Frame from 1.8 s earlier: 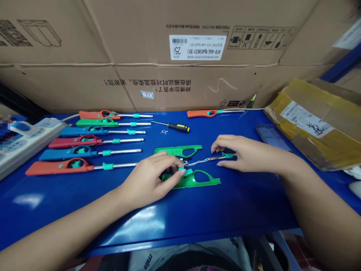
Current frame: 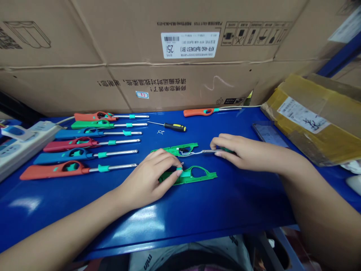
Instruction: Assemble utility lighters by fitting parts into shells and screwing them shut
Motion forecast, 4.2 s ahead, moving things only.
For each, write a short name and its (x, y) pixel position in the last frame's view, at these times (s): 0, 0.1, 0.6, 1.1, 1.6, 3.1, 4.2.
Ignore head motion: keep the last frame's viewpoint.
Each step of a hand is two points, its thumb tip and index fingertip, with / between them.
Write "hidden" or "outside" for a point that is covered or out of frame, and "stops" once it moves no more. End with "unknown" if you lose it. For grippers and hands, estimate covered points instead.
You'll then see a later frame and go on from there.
metal nozzle tube with wired igniter: (218, 151) (218, 151) (219, 150) (220, 157) (222, 162) (232, 178) (232, 178)
teal plastic trigger: (184, 172) (184, 172) (183, 171) (183, 171) (183, 169) (201, 151) (200, 168)
right hand: (217, 154)/(214, 155) (216, 155)/(213, 156) (217, 154)/(219, 156) (220, 162)/(221, 163) (221, 165)/(217, 163) (199, 156)/(205, 158) (197, 172)/(198, 168)

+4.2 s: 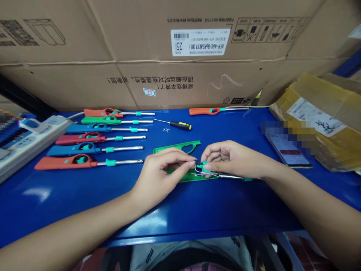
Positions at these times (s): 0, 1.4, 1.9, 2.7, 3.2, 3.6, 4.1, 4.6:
teal plastic trigger: (205, 166) (205, 167) (206, 168) (206, 171) (206, 173) (205, 174) (205, 178) (205, 179)
left hand: (194, 165)/(197, 164) (193, 169)/(199, 167) (193, 171)/(199, 164) (194, 173)/(200, 168) (186, 176)/(192, 164) (187, 185)/(187, 174) (192, 186)/(194, 172) (196, 188)/(197, 176)
right hand: (202, 170)/(203, 166) (203, 174)/(205, 168) (204, 173)/(204, 168) (198, 171)/(202, 172) (196, 173)/(201, 173) (196, 169)/(201, 174) (200, 172)/(205, 177) (200, 173)/(205, 179)

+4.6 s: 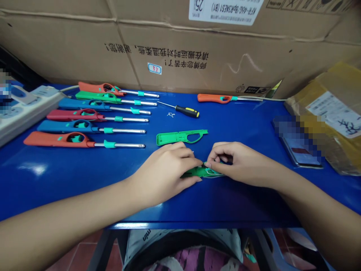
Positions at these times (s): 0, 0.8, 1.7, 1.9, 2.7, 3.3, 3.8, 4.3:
green lighter shell half: (199, 172) (204, 170) (203, 169) (203, 169) (202, 167) (200, 165) stops
teal plastic trigger: (210, 170) (213, 166) (211, 166) (211, 165) (208, 163) (207, 161) stops
left hand: (201, 179)/(203, 167) (199, 178)/(202, 168) (200, 178)/(202, 168) (201, 177)/(202, 167) (199, 173)/(205, 164) (198, 170)/(202, 162) (196, 170)/(200, 161) (194, 171)/(198, 161)
right hand: (207, 164)/(211, 170) (222, 167)/(224, 173) (224, 167)/(224, 175) (221, 166)/(224, 171) (210, 164)/(220, 164) (213, 165)/(219, 166) (212, 163)/(218, 162) (213, 163)/(218, 162)

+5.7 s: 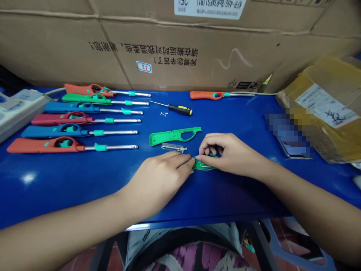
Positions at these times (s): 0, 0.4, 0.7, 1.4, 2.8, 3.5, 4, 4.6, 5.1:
green lighter shell half: (197, 164) (194, 164) (197, 165) (196, 160) stops
teal plastic trigger: hidden (203, 162) (206, 161) (204, 160) (201, 159) (200, 158) (200, 156) stops
left hand: (192, 170)/(196, 162) (190, 170)/(194, 161) (192, 171)/(205, 156) (182, 170)/(204, 158) (176, 167)/(201, 157) (177, 165)/(200, 155) (178, 166)/(201, 155) (178, 164)/(200, 151) (190, 165)/(196, 160)
right hand: (200, 157)/(204, 158) (203, 155)/(202, 157) (212, 160)/(212, 156) (221, 165)/(221, 161) (223, 158)/(229, 163) (218, 156)/(228, 161) (218, 156)/(227, 159) (214, 158)/(221, 155) (208, 160)/(211, 154)

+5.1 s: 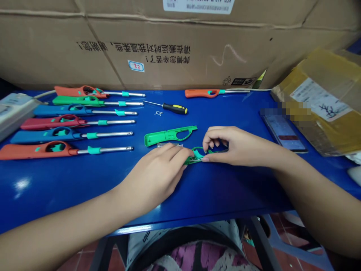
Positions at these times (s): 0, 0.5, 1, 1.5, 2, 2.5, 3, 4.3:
right hand: (204, 158)/(207, 152) (202, 155)/(205, 157) (209, 156)/(205, 161) (209, 156)/(206, 162) (211, 156)/(207, 160) (210, 156)/(208, 161) (209, 156)/(207, 162) (199, 159)/(205, 159)

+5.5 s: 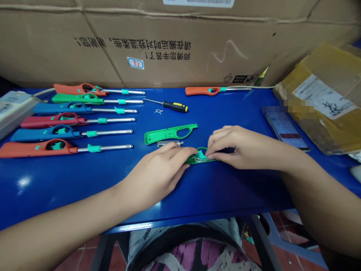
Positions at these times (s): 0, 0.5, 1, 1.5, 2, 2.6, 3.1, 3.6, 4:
clear gas tank with valve: (169, 143) (169, 143) (169, 143) (169, 143) (169, 143) (169, 144) (173, 142) (186, 153) (187, 155)
left hand: (185, 164)/(196, 154) (185, 164)/(196, 153) (185, 163)/(196, 154) (186, 164)/(196, 154) (190, 165)/(197, 156) (174, 147)/(174, 142) (177, 146)/(177, 143) (185, 157)/(192, 151) (185, 160)/(192, 153)
right hand: (211, 157)/(207, 162) (210, 157)/(208, 162) (210, 158)/(208, 163) (212, 157)/(209, 163) (206, 159)/(204, 157) (202, 162)/(203, 163) (203, 160)/(204, 162) (203, 158)/(200, 164) (208, 158)/(203, 163)

